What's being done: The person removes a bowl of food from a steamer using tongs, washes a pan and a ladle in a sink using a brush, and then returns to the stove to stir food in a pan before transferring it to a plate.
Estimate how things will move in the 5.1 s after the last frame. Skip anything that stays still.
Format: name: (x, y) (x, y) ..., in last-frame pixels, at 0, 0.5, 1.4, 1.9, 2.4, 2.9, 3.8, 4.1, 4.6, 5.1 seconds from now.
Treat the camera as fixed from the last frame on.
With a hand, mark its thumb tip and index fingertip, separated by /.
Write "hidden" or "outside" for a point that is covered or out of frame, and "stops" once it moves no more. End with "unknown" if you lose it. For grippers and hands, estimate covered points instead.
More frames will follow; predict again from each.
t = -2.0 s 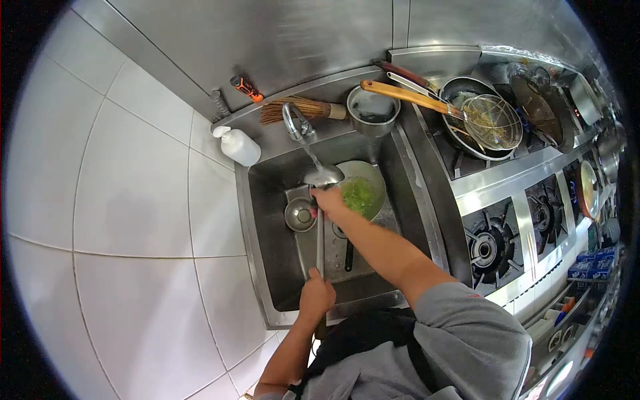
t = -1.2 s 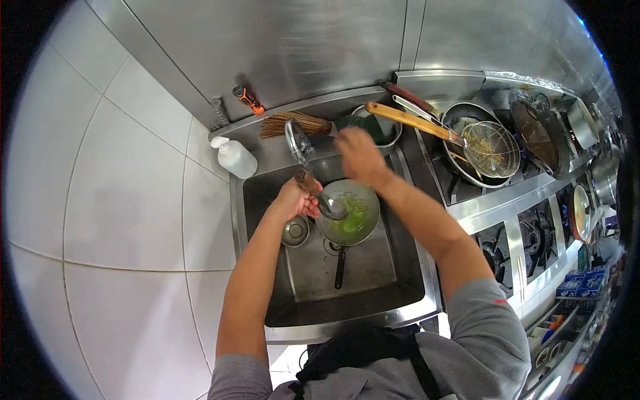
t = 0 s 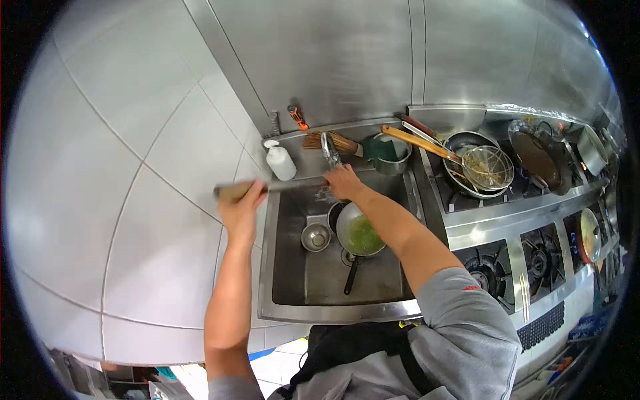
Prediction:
long steel ladle with wooden grip: (290, 185) (319, 246) (358, 275) (458, 286) (532, 284) (521, 271) stops
metal pan with black handle: (362, 229) (362, 229) (362, 229) (362, 229) (362, 229) (362, 229) (362, 229) (362, 229) (367, 230) (359, 204)
left hand: (257, 183)/(256, 182) (313, 315)/(311, 313) (306, 380)/(309, 371) (311, 378)/(311, 375) (342, 369)/(340, 368) (339, 365)/(338, 367) (330, 202)/(332, 205) (342, 166)/(345, 170) (362, 280)/(360, 287) (351, 155)/(353, 163)
right hand: (330, 188)/(329, 181) (329, 180)/(327, 170) (349, 361)/(354, 357) (420, 390)/(426, 385) (527, 344)/(527, 341) (525, 319)/(530, 318) (501, 343)/(512, 335) (467, 352)/(478, 346) (432, 347)/(442, 339) (434, 367)/(442, 363)

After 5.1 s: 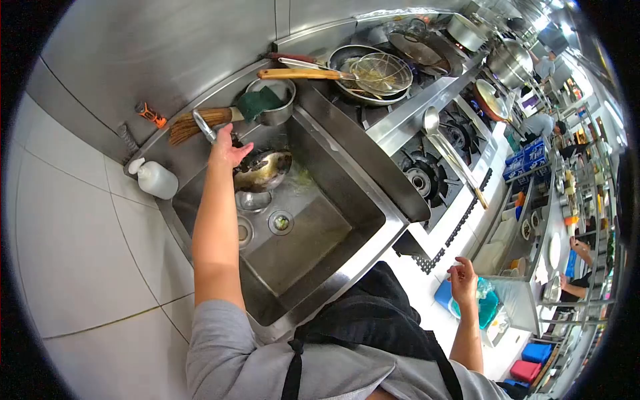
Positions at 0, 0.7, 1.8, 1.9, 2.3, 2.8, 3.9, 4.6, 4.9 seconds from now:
metal pan with black handle: (262, 171) (280, 210) (203, 212) (200, 210) (204, 216) (212, 216) (230, 216) (247, 212) (249, 211)
medium steel bowl: (254, 198) (254, 198) (258, 250) (244, 241) (254, 222) (263, 222) (274, 275) stops
bamboo wok brush: (203, 122) (203, 122) (203, 122) (203, 122) (203, 122) (203, 122) (203, 122) (201, 121) (209, 82)
left hand: (232, 123)/(237, 131) (297, 248)/(297, 255) (232, 285)/(224, 285) (229, 285)/(220, 285) (237, 287)/(228, 287) (245, 282)/(236, 283) (264, 273)/(261, 276) (273, 247)/(278, 251) (274, 251)/(280, 257)
right hand: (453, 268)/(456, 261) (323, 166)/(322, 156) (263, 231)/(262, 229) (251, 227)/(249, 225) (252, 225)/(252, 213) (268, 216)/(265, 212) (288, 250)/(287, 243) (220, 122)/(214, 107) (201, 112)/(205, 93)

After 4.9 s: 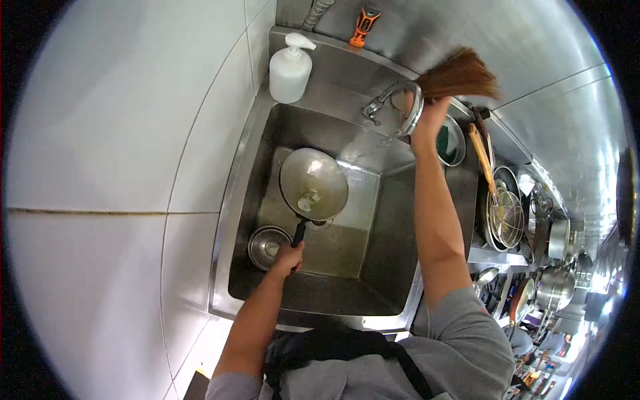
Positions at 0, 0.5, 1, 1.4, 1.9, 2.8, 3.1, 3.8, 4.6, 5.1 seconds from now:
metal pan with black handle: (314, 184) (302, 182) (298, 178) (300, 180) (299, 177) (296, 176) (299, 178) (304, 180) stops
bamboo wok brush: (445, 82) (328, 203) (310, 202) (318, 172) (319, 186) (300, 194) (303, 196) (306, 187) (308, 187) (320, 181)
left hand: (302, 242)/(300, 251) (281, 237)/(272, 240) (277, 236)/(270, 239) (279, 235)/(270, 238) (282, 234)/(275, 238) (282, 235)/(276, 239) (283, 234)/(274, 235) (286, 236)/(277, 239) (288, 237)/(278, 239) (285, 230)/(277, 231)
right hand: (412, 90)/(432, 83) (332, 225)/(338, 207) (320, 207)/(324, 199) (319, 197)/(320, 184) (333, 194)/(333, 181) (320, 195)/(307, 190) (325, 195)/(320, 196) (318, 185)/(316, 179) (320, 187)/(324, 184) (330, 190)/(334, 175)

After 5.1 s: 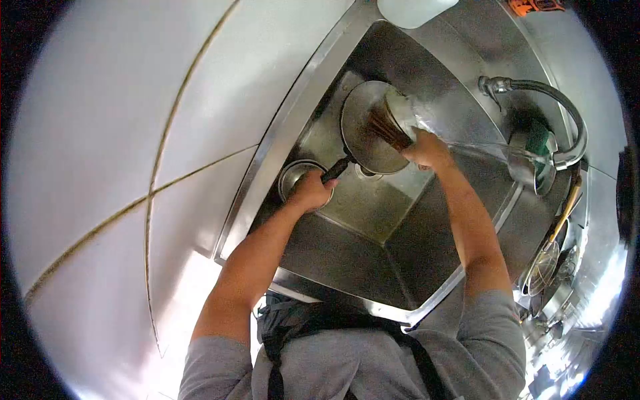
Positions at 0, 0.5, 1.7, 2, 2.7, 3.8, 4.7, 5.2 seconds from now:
metal pan with black handle: (379, 127) (370, 119) (374, 123) (375, 122) (377, 121) (383, 127) (393, 131) (392, 131)
bamboo wok brush: (396, 135) (380, 158) (378, 130) (383, 124) (373, 114) (406, 129) (414, 151) (386, 174)
right hand: (405, 151)/(413, 134) (402, 175)/(390, 151) (396, 154)/(395, 136) (398, 150)/(394, 132) (376, 134)/(375, 129) (418, 151)/(411, 125) (424, 182)/(423, 162) (394, 194)/(395, 187)

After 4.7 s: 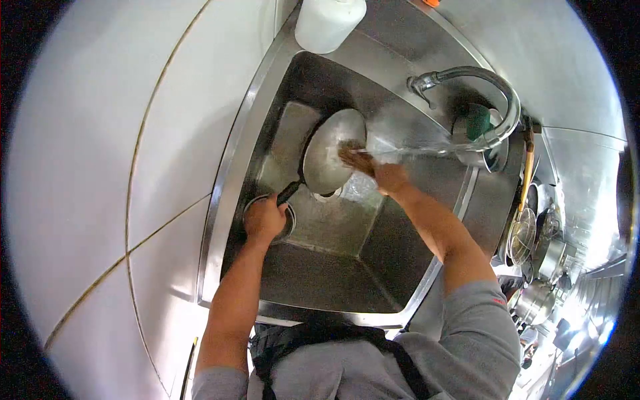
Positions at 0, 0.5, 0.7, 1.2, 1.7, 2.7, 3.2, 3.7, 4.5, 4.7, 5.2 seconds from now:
metal pan with black handle: (335, 151) (332, 152) (332, 154) (330, 153) (328, 152) (334, 153) (336, 153) (335, 153) (336, 152) (337, 154) (350, 166)
bamboo wok brush: (363, 163) (337, 192) (368, 164) (344, 189) (356, 171) (351, 163) (355, 161) (355, 164) (347, 184) (339, 170) (390, 195)
left hand: (283, 205)/(273, 198) (283, 205)/(273, 202) (284, 203)/(273, 200) (283, 203)/(273, 198) (283, 204)/(273, 200) (295, 211)/(286, 207) (294, 209)/(285, 206) (295, 207)/(287, 205) (290, 205)/(284, 202) (290, 204)/(284, 202) (319, 223)/(314, 224)
right hand: (379, 190)/(374, 171) (348, 209)/(350, 203) (372, 198)/(367, 176) (362, 198)/(356, 180) (358, 196)/(361, 178) (353, 193)/(351, 175) (357, 192)/(361, 175) (353, 189)/(357, 173) (362, 203)/(355, 180) (340, 189)/(343, 171) (380, 214)/(388, 199)

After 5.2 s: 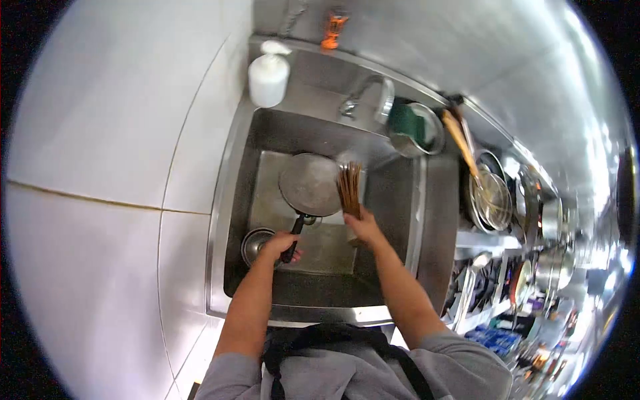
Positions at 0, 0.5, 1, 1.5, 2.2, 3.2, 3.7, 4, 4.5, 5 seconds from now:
metal pan with black handle: (312, 184) (341, 194) (333, 199) (333, 199) (333, 199) (353, 178) (346, 191) (325, 199) (305, 192) (293, 180)
bamboo wok brush: (351, 200) (376, 264) (385, 262) (384, 261) (382, 259) (384, 262) (384, 262) (380, 260) (336, 203) (298, 173)
left hand: (300, 237)/(298, 240) (338, 215)/(333, 220) (322, 193)/(318, 194) (339, 101)/(361, 111) (323, 187)/(324, 197) (363, 133)/(361, 146) (343, 206)/(343, 212) (312, 239)/(310, 252) (292, 240)/(289, 253) (283, 225)/(282, 242)
right hand: (345, 215)/(352, 205) (373, 279)/(374, 271) (380, 280)/(387, 269) (378, 280)/(385, 271) (376, 280)/(384, 271) (378, 281)/(386, 270) (376, 282)/(387, 269) (369, 283)/(384, 269) (348, 214)/(346, 196) (308, 191)/(307, 183)

